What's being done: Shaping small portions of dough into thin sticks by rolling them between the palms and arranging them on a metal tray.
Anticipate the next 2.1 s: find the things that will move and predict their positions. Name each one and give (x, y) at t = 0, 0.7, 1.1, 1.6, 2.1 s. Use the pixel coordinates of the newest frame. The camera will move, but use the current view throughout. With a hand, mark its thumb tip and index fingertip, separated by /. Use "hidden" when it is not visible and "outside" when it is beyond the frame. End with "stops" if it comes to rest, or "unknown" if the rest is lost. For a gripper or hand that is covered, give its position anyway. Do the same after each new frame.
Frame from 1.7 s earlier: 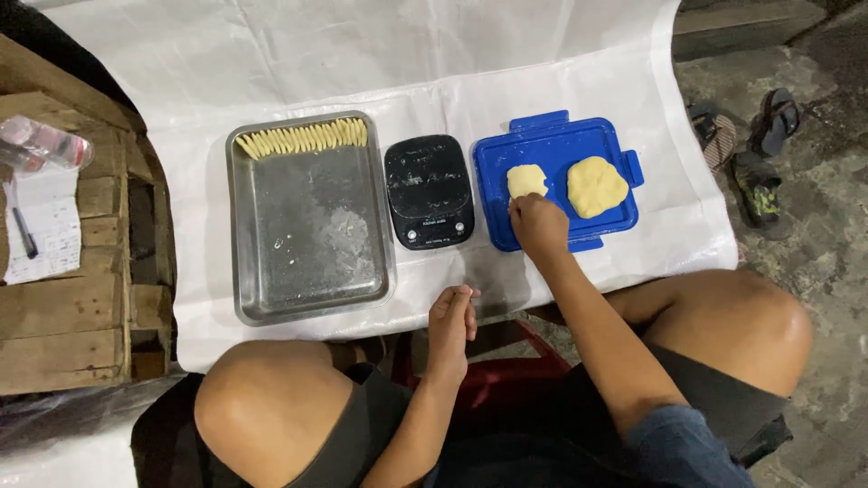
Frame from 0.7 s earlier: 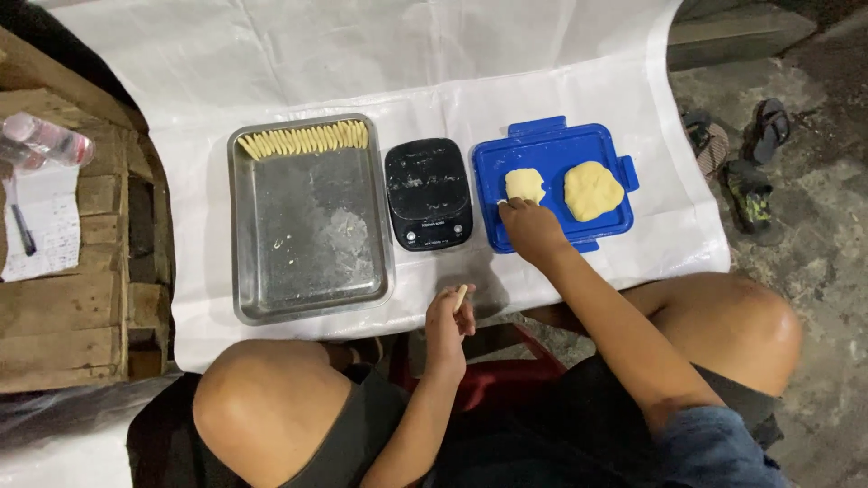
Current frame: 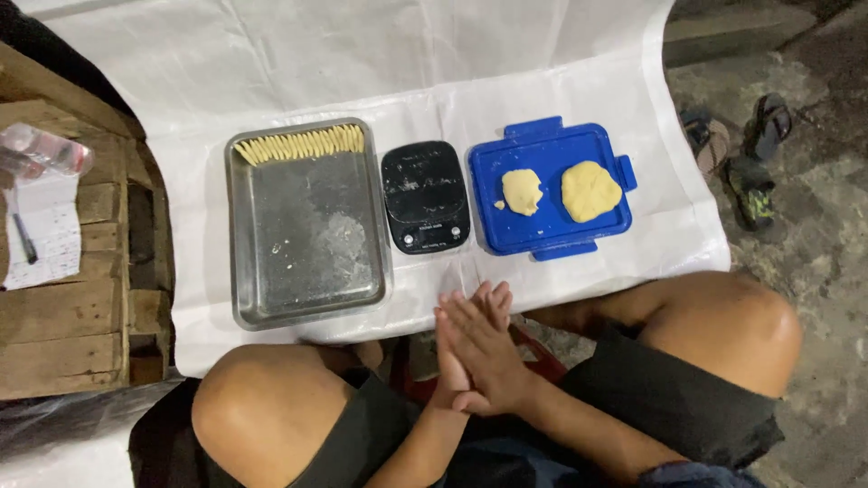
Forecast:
left hand: (464, 309)/(503, 288) (467, 346)/(462, 306) (427, 308)/(496, 289) (421, 304)/(487, 279) (411, 310)/(486, 275)
right hand: (456, 411)/(437, 319) (461, 375)/(455, 292) (499, 335)/(486, 256) (461, 367)/(473, 286) (455, 409)/(451, 323)

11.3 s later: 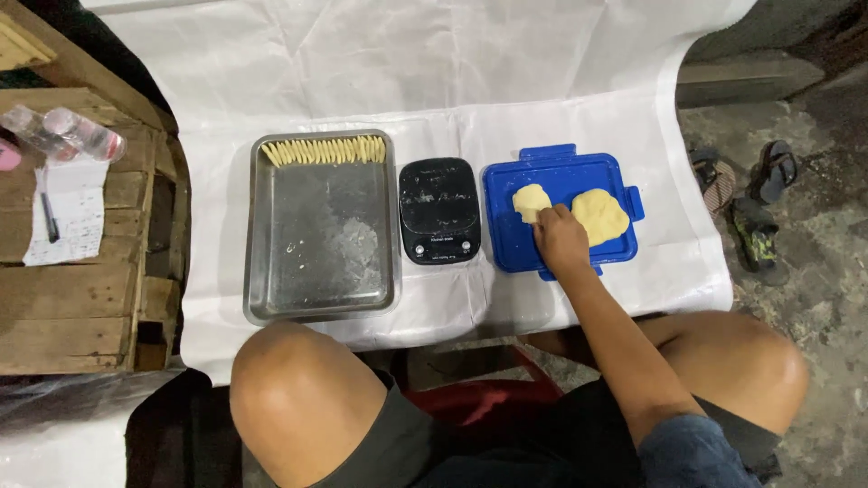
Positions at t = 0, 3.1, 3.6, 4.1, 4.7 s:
small pale dough piece: hidden (562, 247) (542, 235) (586, 230) hidden
right hand: (536, 226)/(542, 221) (561, 251)/(557, 251) (539, 240)/(538, 232) (577, 233)/(580, 223) (534, 296)/(536, 262)

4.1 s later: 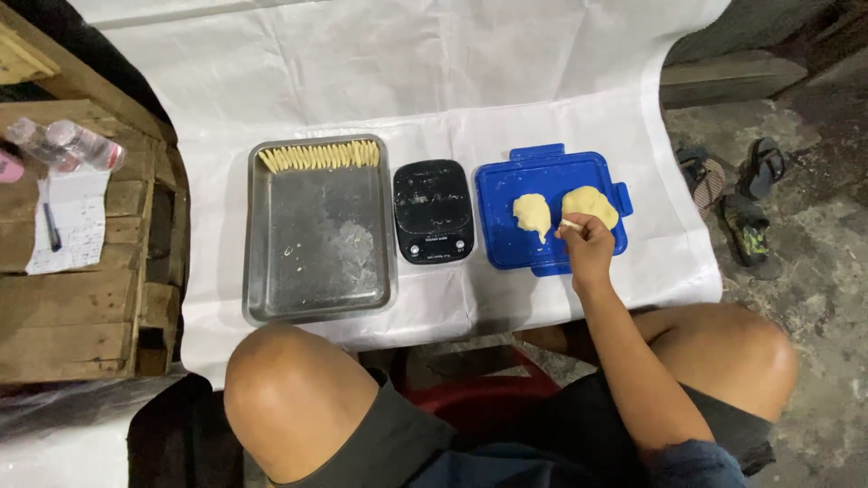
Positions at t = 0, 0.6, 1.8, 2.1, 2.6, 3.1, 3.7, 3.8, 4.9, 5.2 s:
small pale dough piece: (571, 225) hidden hidden (436, 227) (434, 195) (435, 184) (468, 237) (480, 256) hidden hidden
left hand: (239, 464)/(251, 475) (532, 314)/(519, 284) (472, 252)/(470, 258) (436, 223)/(437, 230) (427, 187)/(428, 190) (428, 185)/(422, 174) (464, 242)/(463, 245) (478, 260)/(479, 264) (466, 273)/(470, 297) (472, 268)/(458, 306)
right hand: (563, 228)/(565, 219) (521, 289)/(522, 256) (554, 223)/(568, 206) (535, 276)/(536, 259) (502, 317)/(498, 288) (486, 319)/(483, 317) (496, 302)/(503, 273) (498, 301)/(506, 267) (537, 240)/(540, 241) (535, 231)/(539, 229)

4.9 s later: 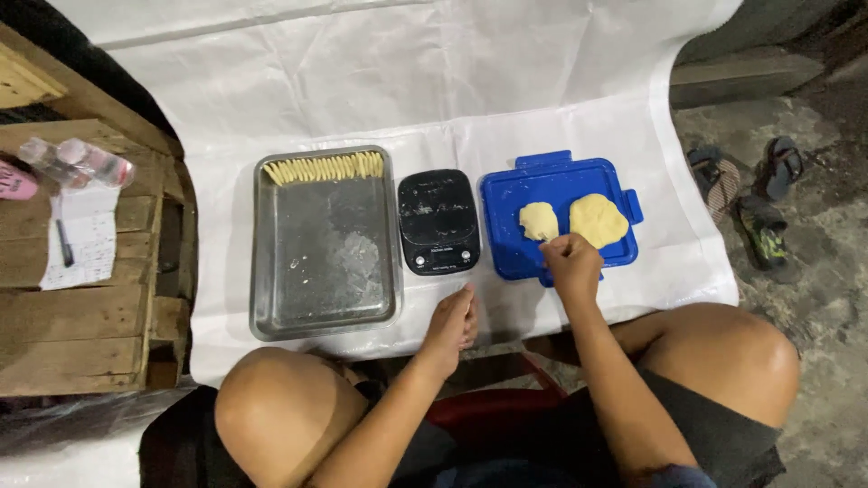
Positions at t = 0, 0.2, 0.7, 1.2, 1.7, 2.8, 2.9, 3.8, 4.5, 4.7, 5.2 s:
left hand: (473, 287)/(477, 312) (479, 282)/(465, 321) (478, 343)/(472, 307) (499, 371)/(509, 318) (455, 327)/(508, 300) (472, 418)/(450, 362) (468, 336)/(514, 321) (452, 324)/(500, 297) (456, 324)/(506, 305) (461, 343)/(483, 298) (451, 323)/(499, 305)
right hand: (546, 250)/(548, 251) (543, 241)/(548, 239) (482, 354)/(470, 295) (512, 380)/(513, 287) (477, 452)/(458, 349) (486, 379)/(475, 309) (489, 368)/(486, 308) (467, 385)/(453, 315) (465, 368)/(469, 302) (458, 399)/(449, 324) (478, 348)/(486, 288)

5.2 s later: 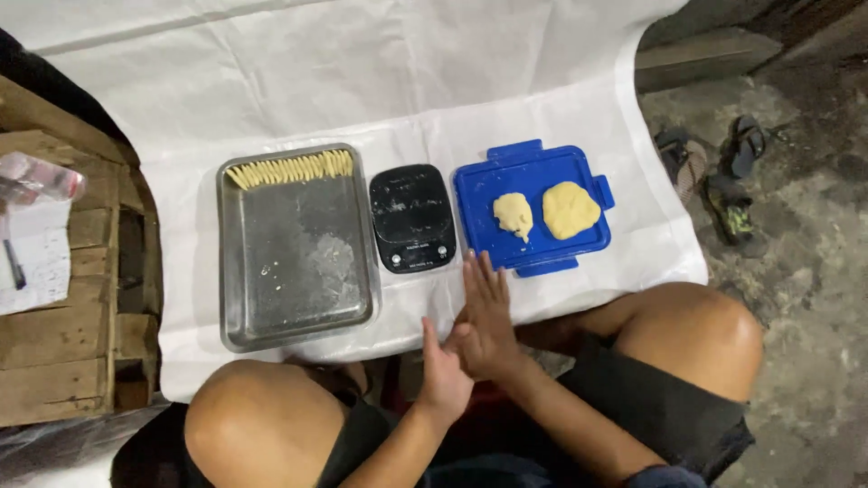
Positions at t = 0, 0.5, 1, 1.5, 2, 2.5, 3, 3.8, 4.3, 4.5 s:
left hand: (428, 323)/(476, 302) (435, 329)/(464, 293) (424, 322)/(465, 296) (440, 323)/(465, 294) (425, 322)/(468, 297) (440, 349)/(447, 305) (421, 322)/(465, 295) (410, 315)/(474, 291) (419, 379)/(429, 312) (426, 336)/(459, 301)
right hand: (454, 348)/(459, 286) (429, 434)/(409, 352) (454, 346)/(451, 282) (425, 407)/(411, 337) (456, 324)/(459, 271) (449, 329)/(457, 277) (454, 315)/(458, 265) (428, 415)/(417, 323) (438, 367)/(444, 290) (439, 364)/(448, 292)

